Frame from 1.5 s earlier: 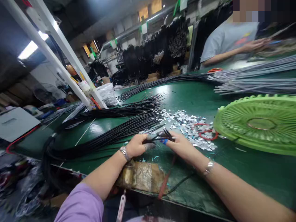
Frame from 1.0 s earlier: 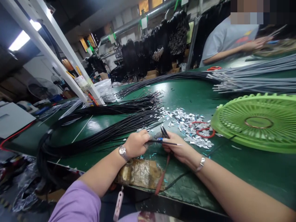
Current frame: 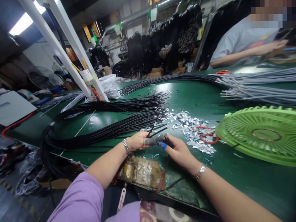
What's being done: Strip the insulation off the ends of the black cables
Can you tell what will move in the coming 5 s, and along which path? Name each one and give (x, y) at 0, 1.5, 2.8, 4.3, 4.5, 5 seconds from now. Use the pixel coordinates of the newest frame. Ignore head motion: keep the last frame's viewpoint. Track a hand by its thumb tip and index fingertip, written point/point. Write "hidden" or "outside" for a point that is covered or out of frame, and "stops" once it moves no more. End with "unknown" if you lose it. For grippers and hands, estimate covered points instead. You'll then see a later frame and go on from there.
left hand: (159, 141)/(152, 143) (161, 143)/(155, 142) (156, 139)/(152, 138) (159, 150)/(154, 147) (159, 147)/(153, 145) (157, 144)/(151, 142)
right hand: (159, 142)/(161, 145) (160, 138)/(165, 141) (158, 141)/(154, 145) (156, 144)/(154, 147) (159, 139)/(157, 143) (160, 145)/(162, 150)

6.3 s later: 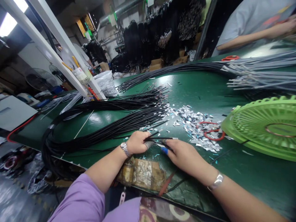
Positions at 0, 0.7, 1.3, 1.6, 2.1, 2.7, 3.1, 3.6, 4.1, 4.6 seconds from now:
black snips with red-brown strap: (167, 145) (167, 145) (165, 144) (165, 144) (164, 144) (164, 144) (168, 143) (167, 139) (165, 140) (163, 146)
left hand: (153, 143)/(149, 144) (156, 143)/(152, 142) (156, 143)/(150, 141) (156, 142)/(150, 140) (155, 142)/(150, 140) (156, 142)/(149, 140) (156, 144)/(151, 144) (152, 139)/(151, 139) (158, 139)/(151, 141) (158, 140)/(152, 143)
right hand: (165, 148)/(160, 146) (167, 146)/(162, 148) (167, 145)/(162, 148) (167, 145)/(162, 149) (164, 145)/(162, 149) (165, 145)/(164, 151) (160, 142)/(158, 144) (159, 139)/(160, 143) (159, 140)/(160, 144) (163, 147)/(165, 151)

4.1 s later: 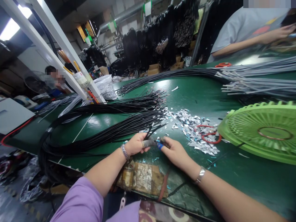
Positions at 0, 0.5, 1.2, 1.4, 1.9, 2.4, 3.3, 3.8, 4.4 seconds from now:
black snips with red-brown strap: (165, 144) (163, 150) (166, 144) (163, 149) (167, 147) (169, 143) stops
right hand: (159, 143)/(160, 147) (162, 151)/(165, 154) (160, 143)/(163, 148) (160, 149)/(164, 154) (162, 148)/(164, 152) (159, 144)/(160, 147) (158, 139)/(159, 143) (159, 139)/(161, 146) (154, 148)/(158, 145)

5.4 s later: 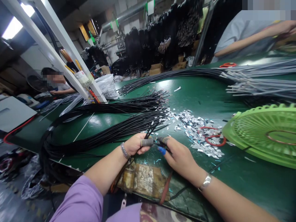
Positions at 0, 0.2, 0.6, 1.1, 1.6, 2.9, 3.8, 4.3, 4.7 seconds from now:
small bunch of black cables: (148, 136) (149, 138) (149, 138) (148, 137) (149, 140) (149, 140) (150, 146) (152, 141) (147, 135)
black snips with red-brown strap: (164, 146) (163, 147) (162, 149) (167, 149) (165, 145) (167, 146) (171, 154) (176, 147) (180, 138)
left hand: (156, 140)/(151, 145) (157, 143)/(152, 146) (156, 145)/(152, 148) (155, 144)/(151, 146) (156, 147)/(153, 148) (159, 146)/(153, 146) (158, 159)/(152, 155) (162, 150)/(156, 150) (157, 140)/(152, 142)
right hand: (162, 146)/(160, 148) (163, 147)/(161, 149) (163, 149)/(161, 152) (161, 149)/(162, 150) (157, 147)/(159, 149) (161, 146)/(165, 152) (159, 162)/(163, 162) (163, 148)/(168, 152) (166, 138)/(170, 141)

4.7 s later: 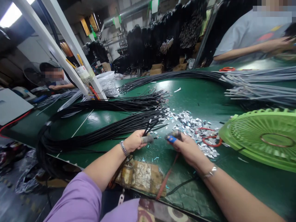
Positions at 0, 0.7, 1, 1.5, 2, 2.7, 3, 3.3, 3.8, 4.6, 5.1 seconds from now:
small bunch of black cables: (146, 133) (151, 144) (151, 139) (148, 137) (151, 139) (151, 139) (147, 134) (150, 140) (150, 140) (148, 137) (147, 137)
black snips with red-brown strap: (179, 137) (170, 151) (170, 144) (170, 144) (174, 143) (173, 142) (189, 135) (170, 148) (178, 141) (171, 143) (171, 143)
left hand: (157, 138)/(151, 140) (157, 155)/(156, 154) (161, 147)/(154, 146) (160, 145)/(152, 145) (160, 148)/(153, 148) (161, 148)/(154, 148) (157, 140)/(151, 143) (160, 149)/(155, 149) (160, 149)/(153, 148) (158, 144)/(152, 145) (158, 143)/(152, 144)
right hand: (165, 137)/(169, 139) (161, 156)/(163, 157) (164, 144)/(169, 147) (160, 143)/(162, 147) (162, 144)/(168, 146) (160, 145)/(166, 146) (173, 134)/(176, 137) (158, 148)/(167, 152) (167, 139)/(174, 142) (160, 142)/(161, 148) (161, 144)/(159, 146)

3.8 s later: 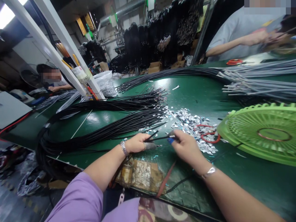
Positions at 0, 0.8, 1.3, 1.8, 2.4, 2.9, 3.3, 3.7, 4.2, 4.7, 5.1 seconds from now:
black snips with red-brown strap: (177, 139) (170, 141) (170, 142) (170, 141) (169, 142) (167, 145) stops
left hand: (159, 148)/(152, 147) (157, 143)/(151, 144) (157, 142)/(151, 143) (157, 143)/(152, 144) (156, 144)/(152, 145) (156, 150)/(155, 150) (156, 146)/(151, 146) stops
right hand: (166, 138)/(173, 140) (158, 141)/(160, 146) (160, 143)/(158, 145) (160, 143)/(158, 148) (157, 146)/(158, 148) (154, 146)/(159, 150) (158, 142)/(159, 149) (159, 141)/(159, 150) (156, 140)/(160, 151) (157, 142)/(161, 150) (158, 149)/(159, 150)

